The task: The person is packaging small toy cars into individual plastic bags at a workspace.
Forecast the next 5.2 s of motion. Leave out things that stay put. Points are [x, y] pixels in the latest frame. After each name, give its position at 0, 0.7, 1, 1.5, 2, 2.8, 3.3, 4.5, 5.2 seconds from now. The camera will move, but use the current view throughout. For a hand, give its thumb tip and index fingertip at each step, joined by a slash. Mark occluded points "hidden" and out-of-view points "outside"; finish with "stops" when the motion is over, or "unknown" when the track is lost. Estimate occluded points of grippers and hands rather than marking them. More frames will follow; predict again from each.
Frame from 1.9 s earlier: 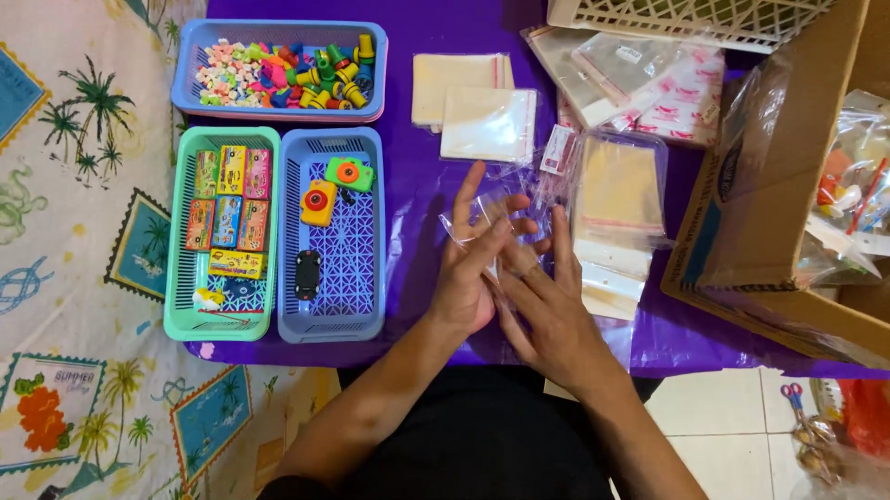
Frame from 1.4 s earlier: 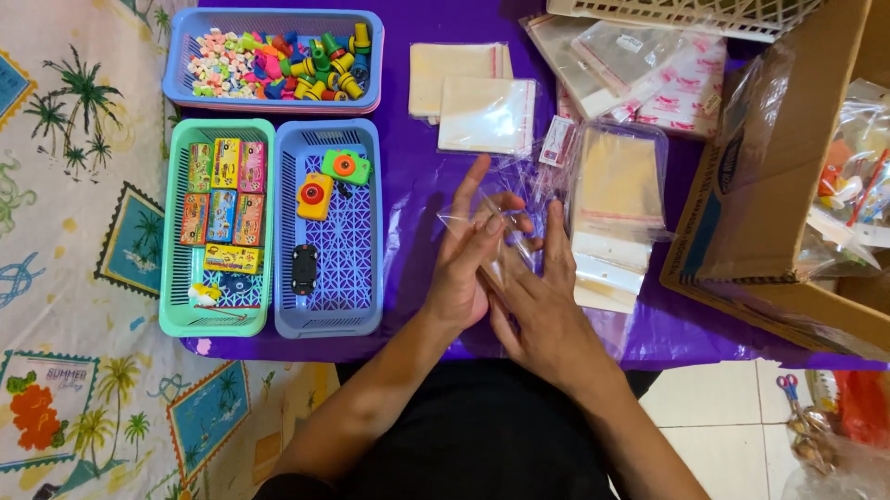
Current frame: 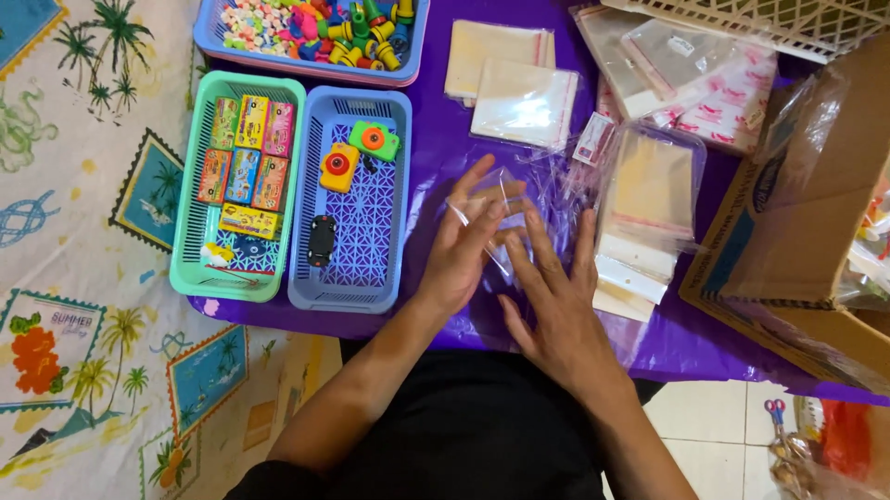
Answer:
red toy car with black underside: [321, 240] [321, 240] [321, 240] [321, 239] [378, 245] [486, 256] [525, 243] [528, 249] [528, 257]
left hand: [500, 205]/[487, 156] [485, 229]/[444, 159] [346, 231]/[338, 196] [331, 251]/[317, 226] [338, 239]/[331, 219] [476, 237]/[477, 222] [510, 246]/[502, 211] [516, 271]/[511, 223] [512, 270]/[513, 229]
right hand: [503, 296]/[505, 233] [497, 295]/[489, 240] [483, 266]/[489, 242] [490, 258]/[498, 256] [471, 274]/[476, 257] [508, 272]/[503, 229] [572, 258]/[549, 225] [539, 256]/[550, 232] [571, 249]/[577, 205]

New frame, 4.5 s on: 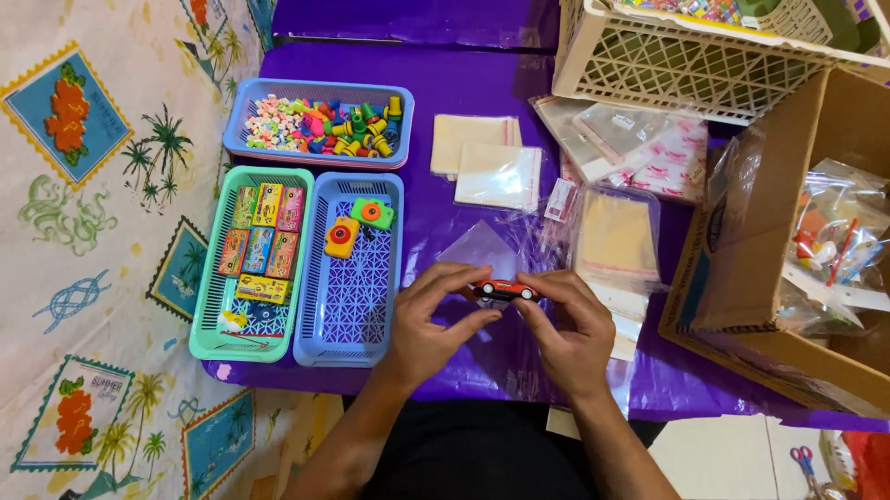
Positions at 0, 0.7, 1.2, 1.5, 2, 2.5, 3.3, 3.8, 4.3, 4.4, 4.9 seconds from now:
red toy car with black underside: [505, 290] [506, 297] [508, 313] [507, 313] [508, 316] [514, 316] [489, 334] [518, 320] [512, 323] [513, 321] [513, 315]
left hand: [498, 310]/[488, 269] [493, 309]/[490, 274] [500, 320]/[500, 297] [503, 330]/[494, 283] [500, 330]/[479, 304] [499, 326]/[492, 303] [447, 355]/[527, 270] [506, 340]/[509, 320] [497, 363]/[530, 297] [486, 359]/[528, 292] [500, 329]/[503, 286]
right hand: [516, 296]/[523, 275] [543, 289]/[545, 252] [504, 336]/[524, 309] [510, 338]/[531, 314] [510, 338]/[530, 314] [520, 332]/[543, 311] [495, 350]/[512, 336] [524, 327]/[545, 312] stops

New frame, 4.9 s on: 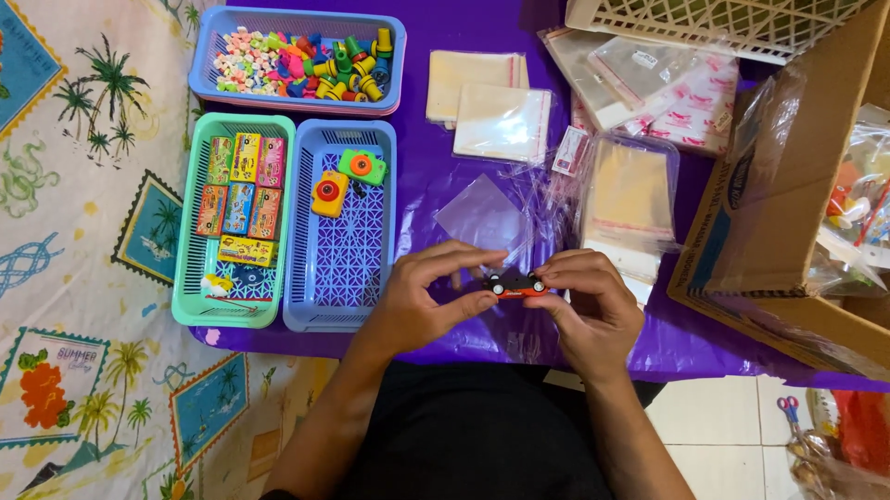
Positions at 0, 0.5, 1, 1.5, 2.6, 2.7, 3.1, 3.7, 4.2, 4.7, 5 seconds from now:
left hand: [500, 300]/[505, 252] [495, 286]/[500, 262] [500, 299]/[502, 254] [497, 290]/[500, 250] [492, 281]/[503, 242] [498, 291]/[502, 248] [505, 296]/[499, 254] [513, 306]/[526, 271] [510, 334]/[504, 292] [499, 296]/[500, 284] [509, 304]/[497, 287]
right hand: [525, 295]/[546, 280] [533, 293]/[549, 269] [533, 291]/[547, 251] [529, 287]/[535, 253] [532, 289]/[526, 266] [521, 290]/[521, 254] [539, 279]/[523, 250] [524, 303]/[535, 261] [529, 301]/[527, 261] [538, 289]/[531, 257] [543, 280]/[517, 257]

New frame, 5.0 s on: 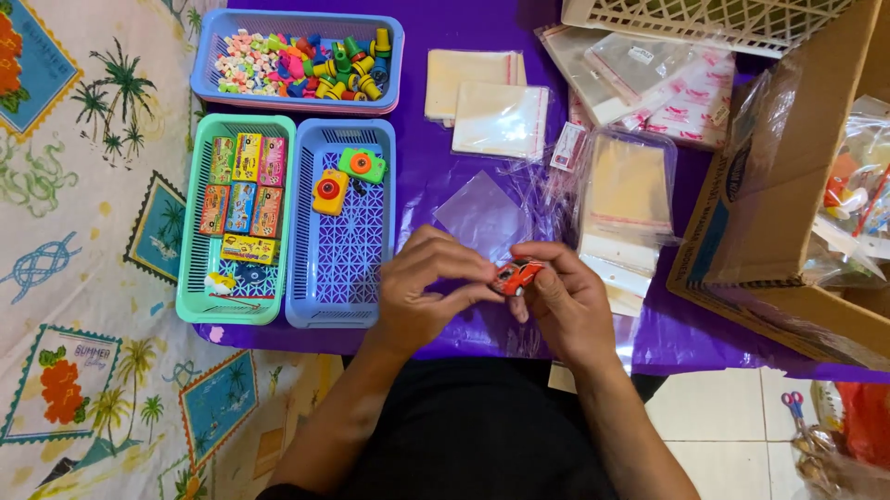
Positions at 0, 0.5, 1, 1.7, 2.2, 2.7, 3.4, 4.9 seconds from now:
left hand: [507, 293]/[495, 276] [523, 310]/[518, 281] [503, 283]/[505, 259] [518, 306]/[517, 242] [509, 291]/[511, 253] [515, 286]/[513, 247] [513, 305]/[505, 266] [519, 294]/[515, 250]
right hand: [541, 271]/[516, 249] [509, 294]/[516, 269] [531, 296]/[530, 277] [540, 290]/[553, 261] [528, 304]/[550, 271] [545, 288]/[561, 276] [564, 289]/[548, 263] [534, 297]/[560, 261]

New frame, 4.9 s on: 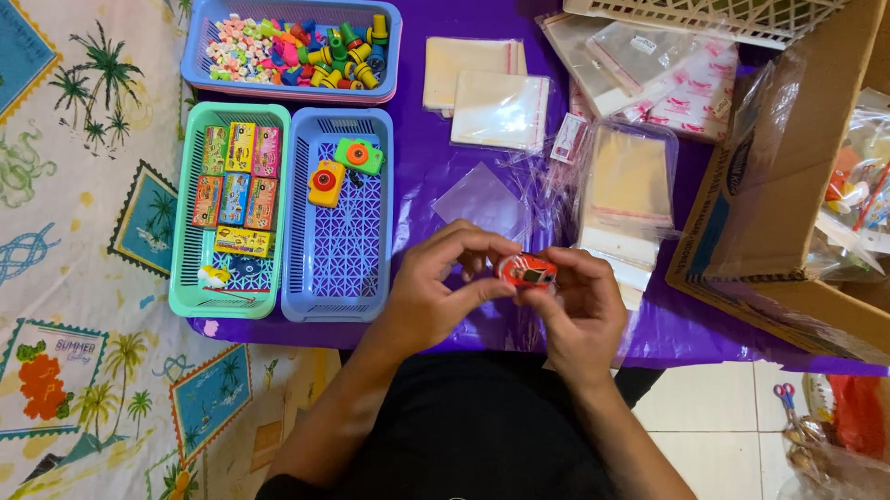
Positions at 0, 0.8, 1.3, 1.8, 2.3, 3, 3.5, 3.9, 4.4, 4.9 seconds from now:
red toy car with black underside: [527, 272] [529, 261] [588, 235] [559, 244] [552, 249] [528, 232] [531, 227] [534, 236] stops
small clear plastic bag: [481, 203] [481, 203] [483, 205] [484, 212] [484, 214] [490, 206] [490, 209] [497, 204] [498, 217] [508, 224]
left hand: [518, 289]/[514, 243] [503, 253]/[502, 233] [495, 237]/[501, 219] [494, 243]/[487, 236] [492, 240]/[486, 236] [500, 222]/[498, 218] [513, 229]/[510, 223] [505, 239]/[457, 175] [519, 246]/[512, 213] [530, 259]/[521, 218]
right hand: [533, 292]/[559, 254] [553, 284]/[543, 255] [590, 248]/[618, 217] [559, 256]/[576, 232] [549, 263]/[560, 238] [538, 252]/[554, 239] [523, 250]/[539, 220] [531, 259]/[540, 238] [516, 268]/[544, 246] [525, 265]/[564, 207]

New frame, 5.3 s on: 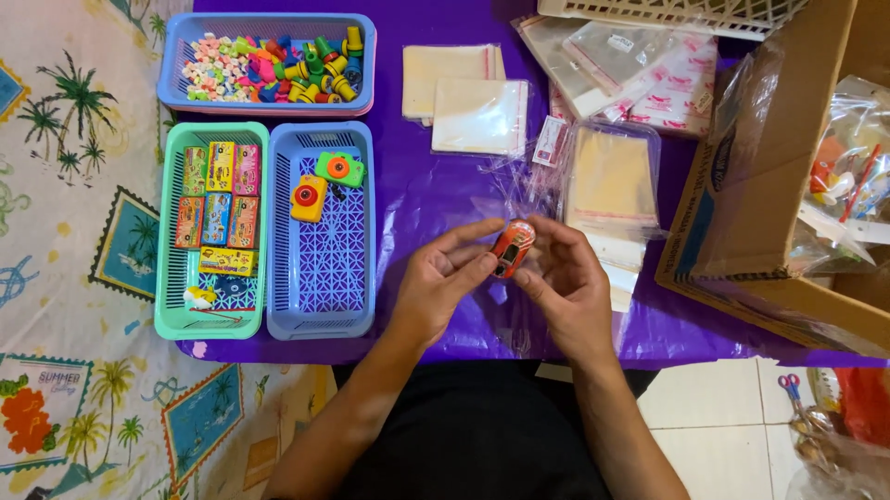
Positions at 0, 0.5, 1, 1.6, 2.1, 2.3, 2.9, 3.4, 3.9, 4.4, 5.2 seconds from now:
red toy car with black underside: [512, 249] [509, 245] [513, 243] [524, 245] [510, 254] [506, 251] [499, 250] [497, 255] [501, 255] [503, 255] [468, 278]
small clear plastic bag: [501, 243] [506, 241] [513, 235] [517, 226] [522, 243] [517, 243] [507, 262] [504, 268] [506, 271] [510, 278] [498, 301]
left hand: [498, 259]/[498, 221] [496, 258]/[502, 228] [499, 259]/[502, 218] [498, 258]/[500, 221] [501, 254]/[498, 246] [494, 251]/[492, 250] [502, 268]/[493, 267] [494, 273]/[490, 264] [501, 274]/[500, 271] [507, 281]/[504, 281] [478, 282]/[481, 243]
right hand: [513, 271]/[538, 215] [501, 271]/[528, 227] [497, 270]/[533, 222] [510, 265]/[567, 205] [493, 273]/[558, 205] [505, 269]/[556, 210] [502, 266]/[561, 211] [504, 270]/[546, 221] [506, 274]/[561, 225] [507, 270]/[575, 214] [503, 289]/[517, 235]

